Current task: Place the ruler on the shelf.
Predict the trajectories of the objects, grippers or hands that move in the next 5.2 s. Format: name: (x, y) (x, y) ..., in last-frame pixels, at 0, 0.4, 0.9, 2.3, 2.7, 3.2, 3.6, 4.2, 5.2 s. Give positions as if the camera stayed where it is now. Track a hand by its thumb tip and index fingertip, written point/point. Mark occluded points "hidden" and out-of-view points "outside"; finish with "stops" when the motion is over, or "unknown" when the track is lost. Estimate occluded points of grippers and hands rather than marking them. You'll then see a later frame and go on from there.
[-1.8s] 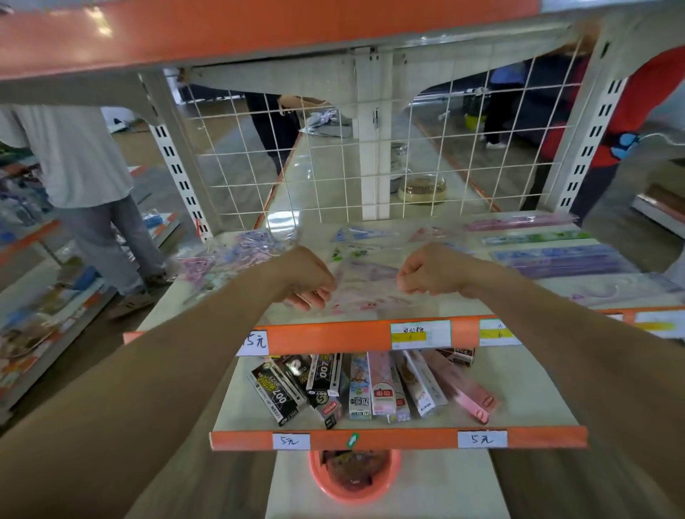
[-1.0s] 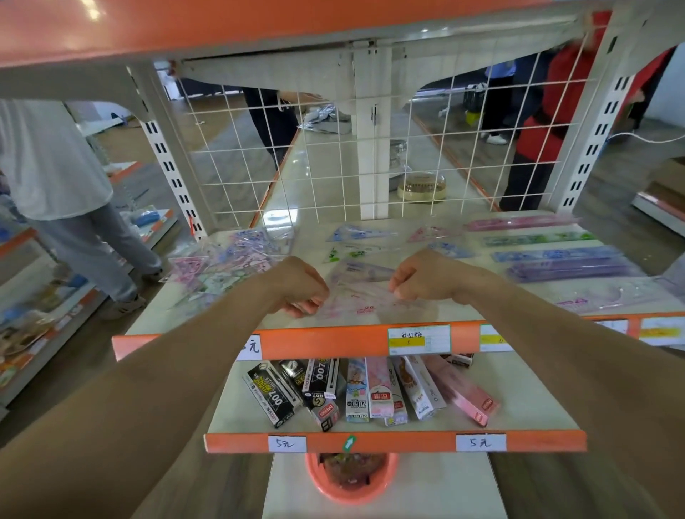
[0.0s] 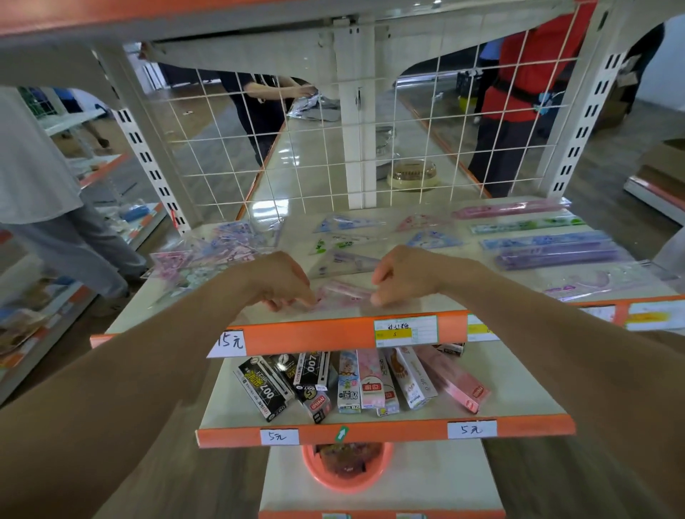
clear purple triangle ruler in wrapper: hidden hidden hidden hidden (216, 303) (201, 302) (207, 278) (298, 222) (415, 190)
left hand: (317, 301)/(312, 294) (316, 308)/(320, 291) (298, 288)/(302, 276) (265, 263)/(255, 268) (191, 287)/(187, 290) (164, 291)/(170, 290) (179, 263)/(185, 264) (276, 228)/(280, 230) (384, 205)/(386, 198)
right hand: (373, 299)/(373, 285) (370, 296)/(364, 289) (363, 296)/(372, 294) (325, 245)/(325, 256) (259, 280)/(248, 271) (223, 311)/(212, 296) (238, 271)/(245, 282) (323, 207)/(316, 212) (450, 187)/(445, 182)

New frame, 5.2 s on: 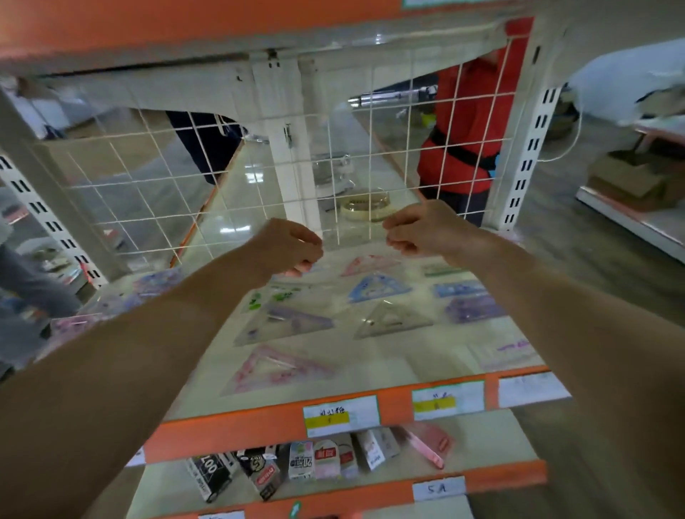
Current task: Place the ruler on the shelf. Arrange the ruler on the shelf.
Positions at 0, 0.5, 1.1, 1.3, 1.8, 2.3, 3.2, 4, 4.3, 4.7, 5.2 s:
clear purple triangle ruler in wrapper: (353, 238) (391, 257) (399, 338) (397, 358) (407, 357) (406, 354) (394, 317) (392, 318) (388, 316) (385, 314) (389, 319)
left hand: (318, 257)/(320, 250) (360, 274)/(360, 274) (366, 348)/(362, 354) (366, 360)/(361, 366) (357, 330)/(354, 325) (400, 374)/(384, 368) (386, 320)/(373, 294) (399, 336)/(368, 320) (385, 331)/(368, 323) (380, 322)/(364, 308) (226, 293)/(219, 278)
right hand: (390, 234)/(385, 228) (429, 260)/(420, 250) (442, 340)/(447, 347) (441, 354)/(453, 361) (433, 313)/(429, 319) (430, 367)/(442, 358) (406, 291)/(406, 297) (407, 336)/(396, 302) (403, 328)/(397, 300) (402, 324)/(403, 305) (277, 295)/(278, 284)

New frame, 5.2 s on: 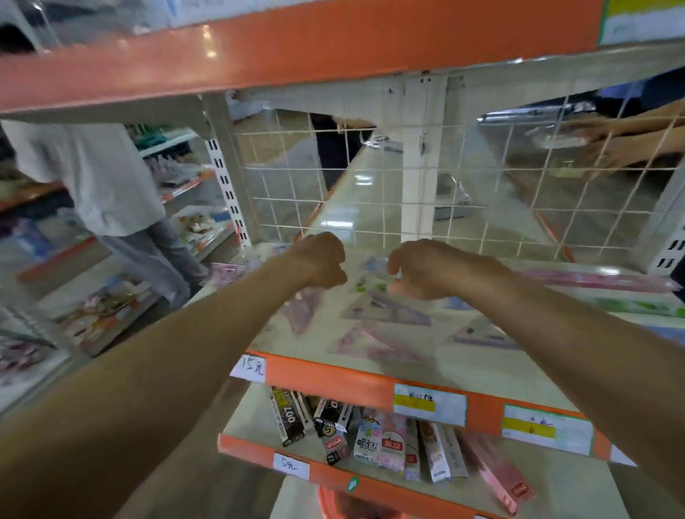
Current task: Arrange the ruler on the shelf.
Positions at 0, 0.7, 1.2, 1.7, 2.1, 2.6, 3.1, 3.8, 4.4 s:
green-patterned triangle ruler in wrapper: hidden (246, 298) (247, 294) (251, 274) (291, 234) (371, 236) (442, 243) (497, 280) (507, 355)
left hand: (347, 269)/(342, 257) (217, 286)/(222, 275) (232, 298)/(247, 275) (239, 284)/(247, 270) (270, 245)/(271, 248) (347, 243)/(349, 243) (417, 253)/(419, 246) (469, 286)/(470, 281) (479, 362)/(476, 343)
right hand: (389, 280)/(390, 273) (275, 292)/(275, 277) (267, 292)/(252, 285) (280, 274)/(277, 286) (318, 241)/(312, 234) (391, 251)/(391, 232) (464, 250)/(461, 235) (517, 293)/(515, 275) (535, 375)/(548, 371)

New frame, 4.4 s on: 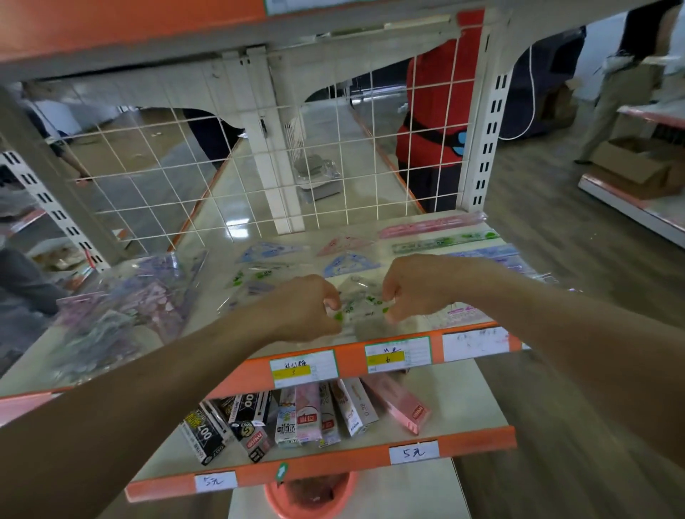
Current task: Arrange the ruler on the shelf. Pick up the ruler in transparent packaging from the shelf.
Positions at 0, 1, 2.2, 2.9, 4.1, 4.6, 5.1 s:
green-patterned triangle ruler in wrapper: (362, 305) (359, 308) (360, 321) stops
pink-patterned triangle ruler in wrapper: hidden hidden hidden (126, 304) (141, 289) (146, 240) (141, 219)
left hand: (341, 318)/(341, 303) (335, 322)/(328, 320) (200, 281)/(203, 271) (83, 321)/(90, 305) (113, 306)/(116, 292) (117, 269)/(117, 268) (104, 214)/(134, 243)
right hand: (385, 314)/(398, 308) (384, 313)/(400, 310) (256, 273)/(257, 271) (154, 313)/(172, 299) (174, 278)/(174, 284) (185, 224)/(185, 229) (191, 209)/(187, 213)

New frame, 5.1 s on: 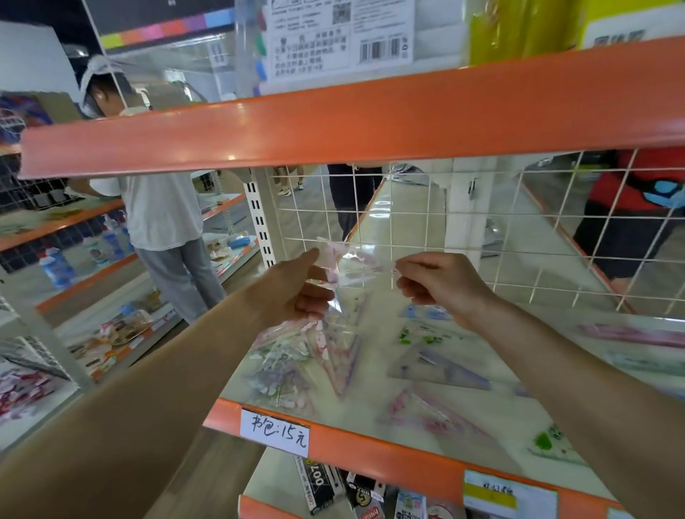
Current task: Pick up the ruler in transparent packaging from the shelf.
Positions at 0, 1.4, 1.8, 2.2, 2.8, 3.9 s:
pink-patterned triangle ruler in wrapper: (351, 264) (584, 296) (503, 291) (436, 356) (422, 411) (424, 415)
left hand: (322, 253)/(336, 284) (546, 305)/(539, 306) (472, 298)/(465, 293) (403, 361)/(397, 352) (396, 417)/(385, 415) (321, 337)/(311, 320)
right hand: (400, 266)/(394, 267) (640, 310)/(627, 294) (551, 298)/(541, 293) (478, 371)/(481, 373) (475, 432)/(478, 421) (376, 338)/(372, 318)

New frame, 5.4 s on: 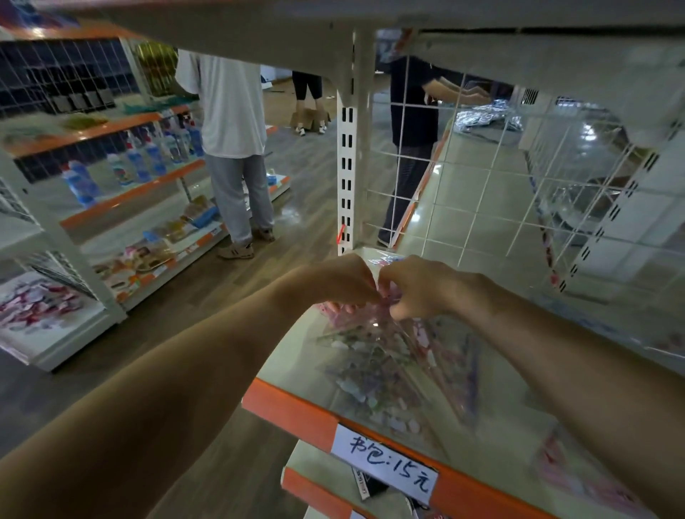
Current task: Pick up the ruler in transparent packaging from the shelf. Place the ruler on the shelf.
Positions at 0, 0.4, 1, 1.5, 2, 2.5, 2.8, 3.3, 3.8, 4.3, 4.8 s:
pink-patterned triangle ruler in wrapper: (362, 310) (375, 311) (379, 311) (382, 305) (495, 274) (593, 318) (650, 347) outside outside (683, 379) (599, 470)
left hand: (379, 296)/(375, 301) (367, 285)/(371, 290) (371, 289)/(375, 292) (356, 291)/(371, 292) (487, 302)/(480, 305) (548, 302)/(541, 306) (584, 324)/(590, 323) outside outside (612, 373)/(608, 360) (542, 451)/(519, 433)
right hand: (388, 309)/(377, 292) (406, 328)/(381, 305) (414, 328)/(398, 319) (423, 311)/(407, 301) (527, 249)/(522, 247) (660, 294)/(654, 293) outside outside outside outside outside/(667, 488)

